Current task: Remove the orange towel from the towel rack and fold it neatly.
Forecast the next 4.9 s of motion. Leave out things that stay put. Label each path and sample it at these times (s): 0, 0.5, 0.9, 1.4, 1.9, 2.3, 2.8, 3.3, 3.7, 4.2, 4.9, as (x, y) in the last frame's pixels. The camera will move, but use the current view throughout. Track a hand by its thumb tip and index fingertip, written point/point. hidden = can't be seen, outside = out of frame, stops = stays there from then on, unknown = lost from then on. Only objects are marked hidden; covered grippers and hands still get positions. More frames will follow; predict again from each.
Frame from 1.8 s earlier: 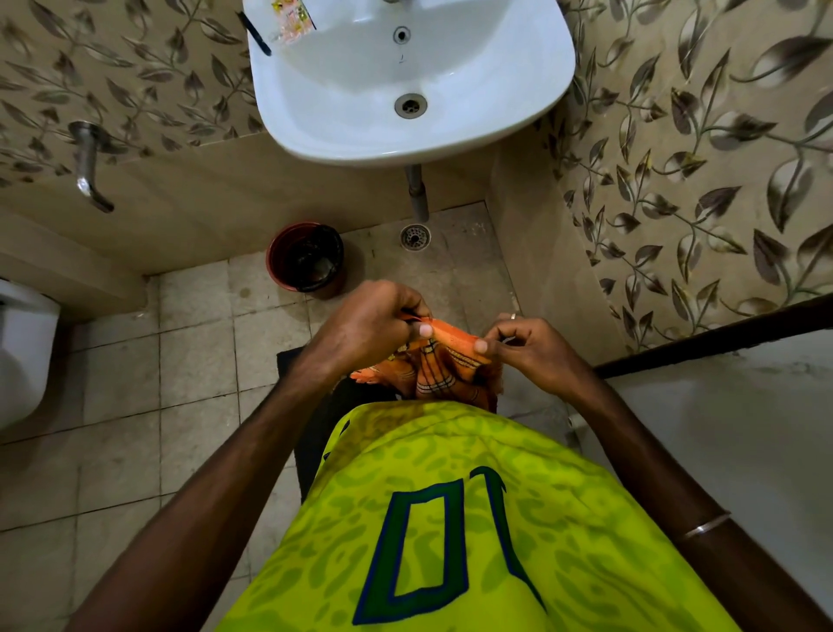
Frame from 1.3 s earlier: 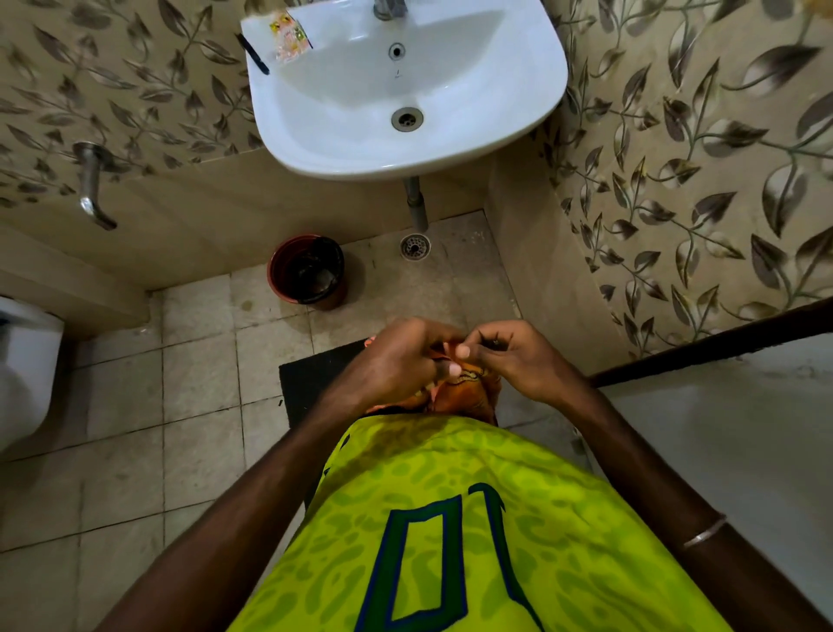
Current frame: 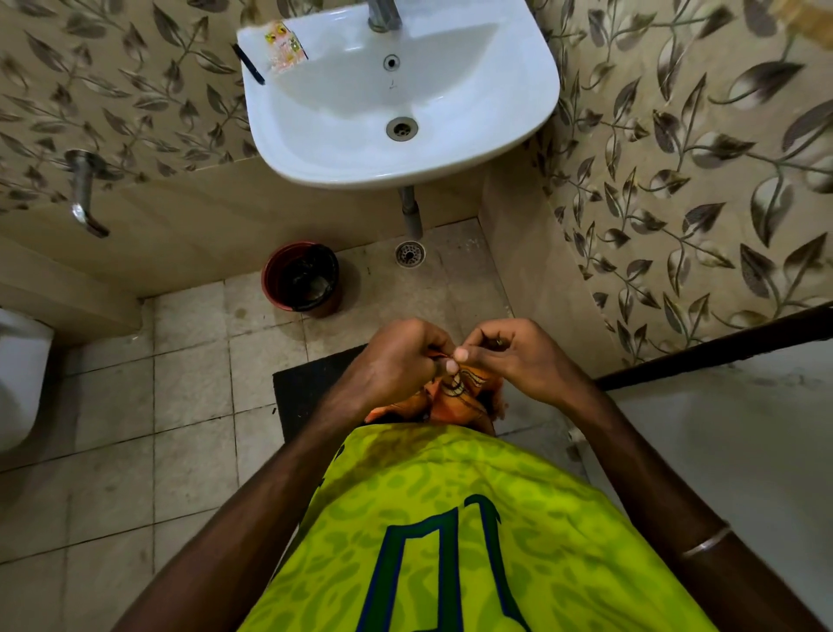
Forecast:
orange striped towel: (456, 396) (444, 389) (440, 381) (456, 390) (450, 377) (452, 373) (466, 385) (454, 383) (455, 380) (467, 385) (471, 378)
left hand: (453, 364)/(459, 359) (427, 354)/(437, 352) (416, 338)/(422, 327) (450, 353)/(455, 356) (424, 335)/(433, 340) (419, 331)/(428, 337) (459, 350)/(481, 324) (443, 346)/(451, 347) (431, 343)/(437, 344) (457, 353)/(464, 351) (449, 340)/(467, 304)
right hand: (454, 352)/(460, 360) (471, 371)/(483, 378) (473, 353)/(487, 367) (463, 351)/(468, 357) (482, 359)/(494, 369) (488, 351)/(505, 366) (467, 344)/(474, 353) (477, 357)/(480, 363) (485, 350)/(481, 359) (464, 349)/(467, 353) (489, 349)/(488, 353)

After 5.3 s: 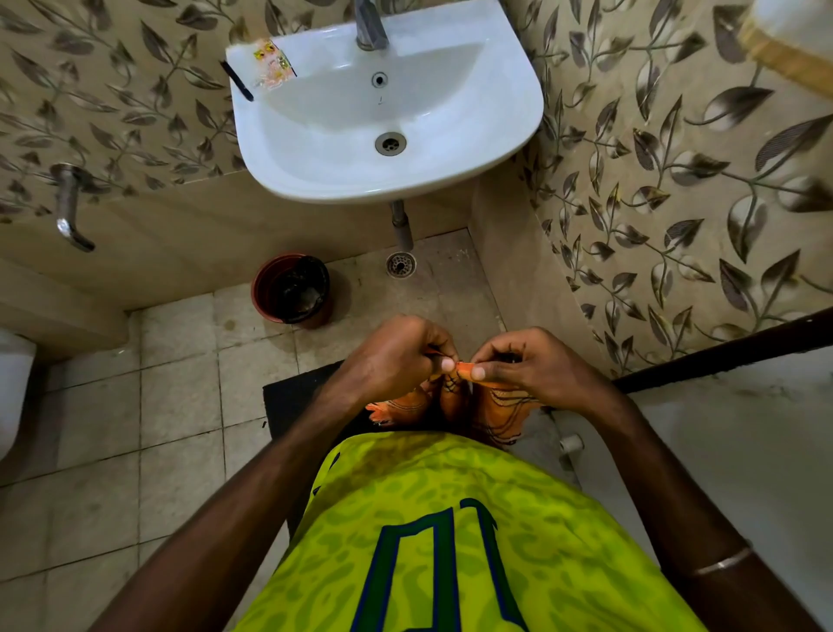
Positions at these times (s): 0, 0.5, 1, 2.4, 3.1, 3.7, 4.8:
orange striped towel: (458, 400) (450, 390) (437, 383) (442, 396) (435, 409) (433, 398) (438, 403)
left hand: (445, 363)/(455, 364) (415, 344)/(423, 346) (408, 331)/(415, 332) (433, 318)/(458, 324) (458, 372)/(463, 343) (420, 335)/(438, 325) (470, 356)/(445, 321)
right hand: (471, 373)/(469, 372) (504, 378)/(501, 375) (506, 389)/(484, 375) (438, 344)/(448, 337) (432, 345)/(468, 335) (449, 359)/(442, 346) (444, 346)/(443, 341)

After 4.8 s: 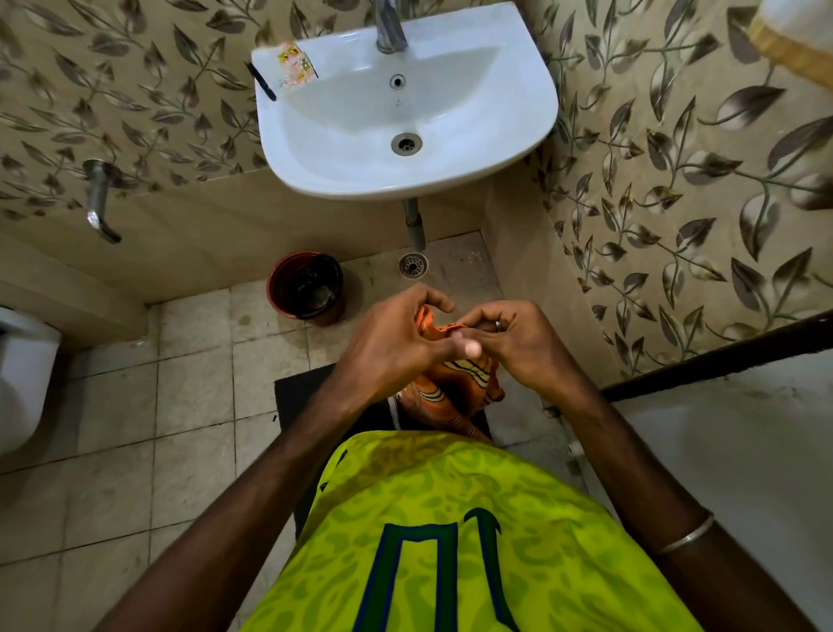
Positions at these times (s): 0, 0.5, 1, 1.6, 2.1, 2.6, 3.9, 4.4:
orange striped towel: (446, 388) (447, 386) (439, 371) (443, 370) (437, 373) (453, 377) (458, 380) (453, 373)
left hand: (478, 343)/(455, 310) (459, 343)/(452, 338) (440, 325)/(439, 315) (440, 328)/(443, 318) (449, 337)/(444, 290) (454, 337)/(439, 330) (457, 336)/(447, 329) (429, 330)/(433, 322)
right hand: (454, 334)/(452, 329) (459, 365)/(446, 336) (457, 340)/(452, 339) (462, 358)/(454, 347) (448, 342)/(448, 339) (456, 355)/(451, 340) (455, 345)/(456, 339) (464, 360)/(463, 350)

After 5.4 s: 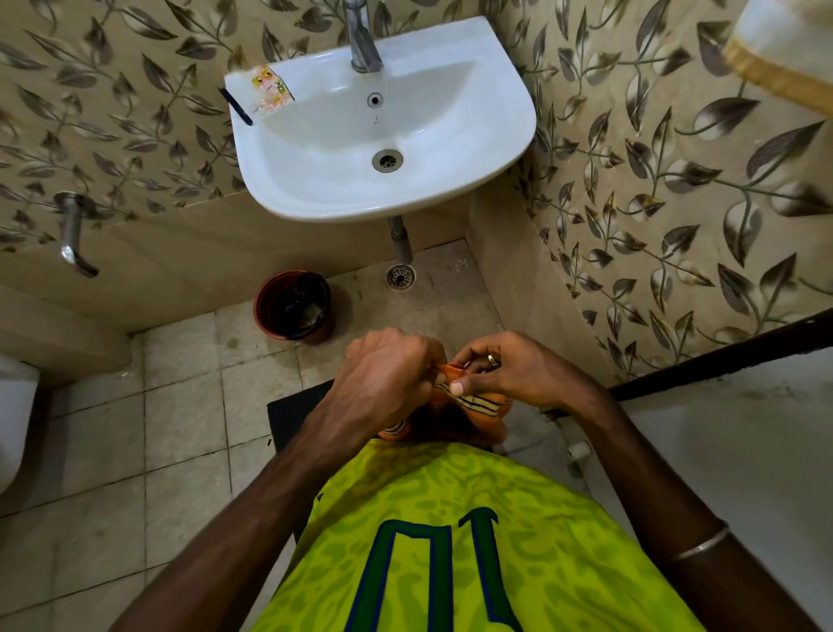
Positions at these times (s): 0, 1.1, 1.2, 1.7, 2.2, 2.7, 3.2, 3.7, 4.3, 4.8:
orange striped towel: (458, 408) (456, 406) (455, 407) (459, 402) (446, 391) (467, 412) (458, 402) (462, 413) (457, 410) (454, 404)
left hand: (431, 372)/(437, 360) (441, 370)/(464, 322) (437, 367)/(446, 348) (426, 367)/(427, 352) (417, 355)/(427, 308) (452, 376)/(443, 361) (435, 370)/(427, 358) (445, 398)/(456, 323) (433, 368)/(436, 359) (420, 362)/(425, 344)
right hand: (450, 387)/(448, 370) (439, 377)/(451, 370) (440, 376)/(449, 369) (460, 392)/(457, 370) (451, 375)/(455, 367) (454, 395)/(453, 379) (469, 391)/(467, 377) (455, 387)/(460, 381) (470, 402)/(465, 382) (463, 384)/(468, 379)

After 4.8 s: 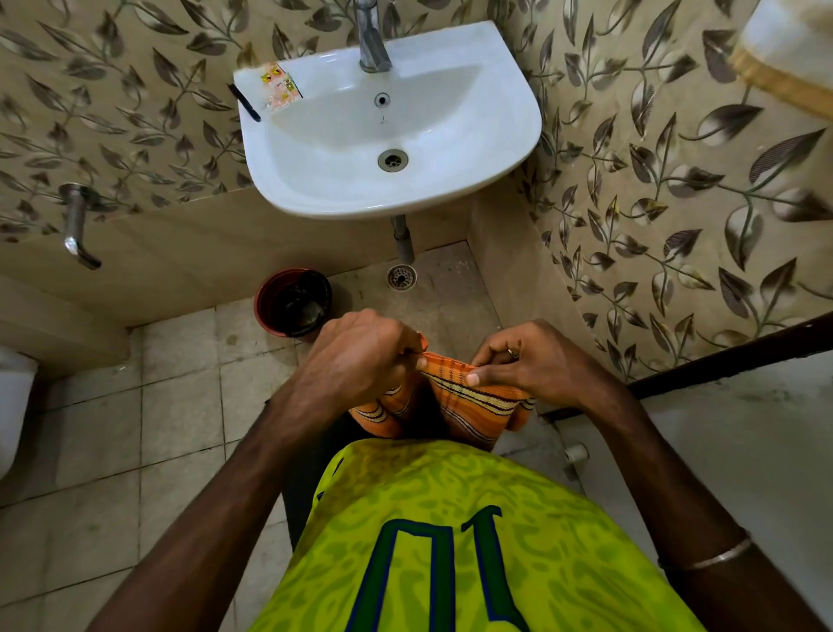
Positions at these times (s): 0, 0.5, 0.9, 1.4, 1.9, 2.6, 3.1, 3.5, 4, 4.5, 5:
orange striped towel: (458, 399) (472, 409) (465, 404) (462, 398) (477, 413) (462, 406) (469, 407) (479, 412) (468, 401) (458, 398) (469, 417)
left hand: (425, 356)/(429, 339) (447, 372)/(454, 352) (447, 371)/(447, 348) (432, 364)/(442, 320) (456, 371)/(468, 354) (435, 366)/(435, 352) (452, 403)/(463, 334) (465, 385)/(466, 368) (449, 376)/(448, 348) (437, 364)/(427, 347) (470, 402)/(464, 381)
right hand: (467, 379)/(472, 374) (465, 380)/(465, 373) (485, 398)/(485, 379) (475, 381)/(480, 374) (478, 396)/(475, 381) (488, 394)/(491, 385) (480, 393)/(482, 385) (484, 383)/(477, 377) (494, 379)/(489, 370) (490, 394)/(493, 383) (478, 403)/(476, 394)

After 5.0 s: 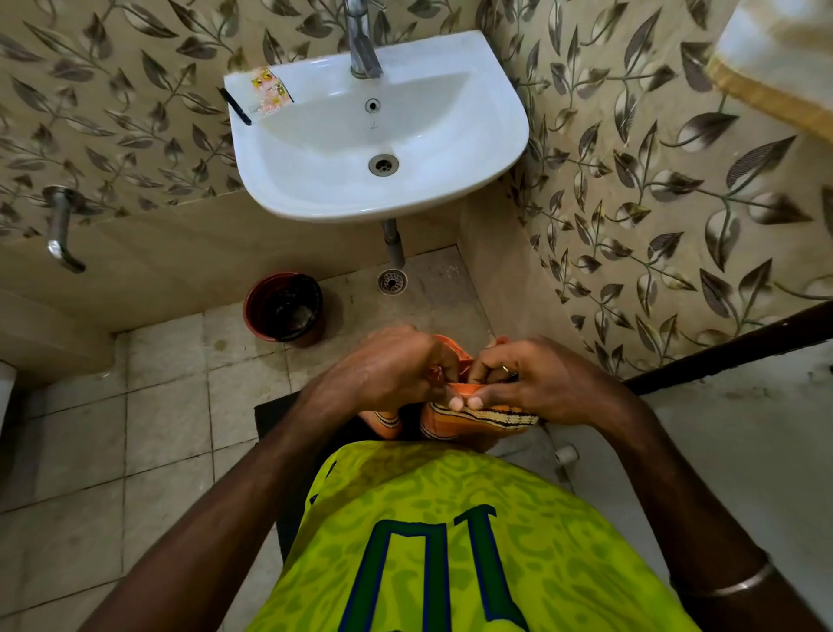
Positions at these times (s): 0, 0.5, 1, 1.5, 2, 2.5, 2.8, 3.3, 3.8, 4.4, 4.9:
orange striped towel: (461, 416) (449, 393) (449, 384) (454, 381) (459, 383) (453, 377) (442, 364) (448, 356) (454, 357) (460, 364) (456, 367)
left hand: (462, 401)/(455, 380) (443, 377)/(433, 363) (428, 361)/(418, 349) (427, 355)/(418, 344) (429, 350)/(422, 338) (430, 346)/(419, 335) (439, 345)/(426, 331) (456, 296)/(442, 281) (445, 289)/(449, 275) (454, 293)/(468, 278) (451, 293)/(464, 276)
right hand: (470, 402)/(468, 393) (506, 377)/(502, 359) (525, 377)/(512, 354) (544, 343)/(538, 336) (550, 351)/(548, 343) (525, 355)/(520, 342) (518, 344)/(504, 325) (504, 361)/(487, 336) (481, 334)/(473, 322) (467, 304)/(468, 301) (458, 301)/(468, 301)

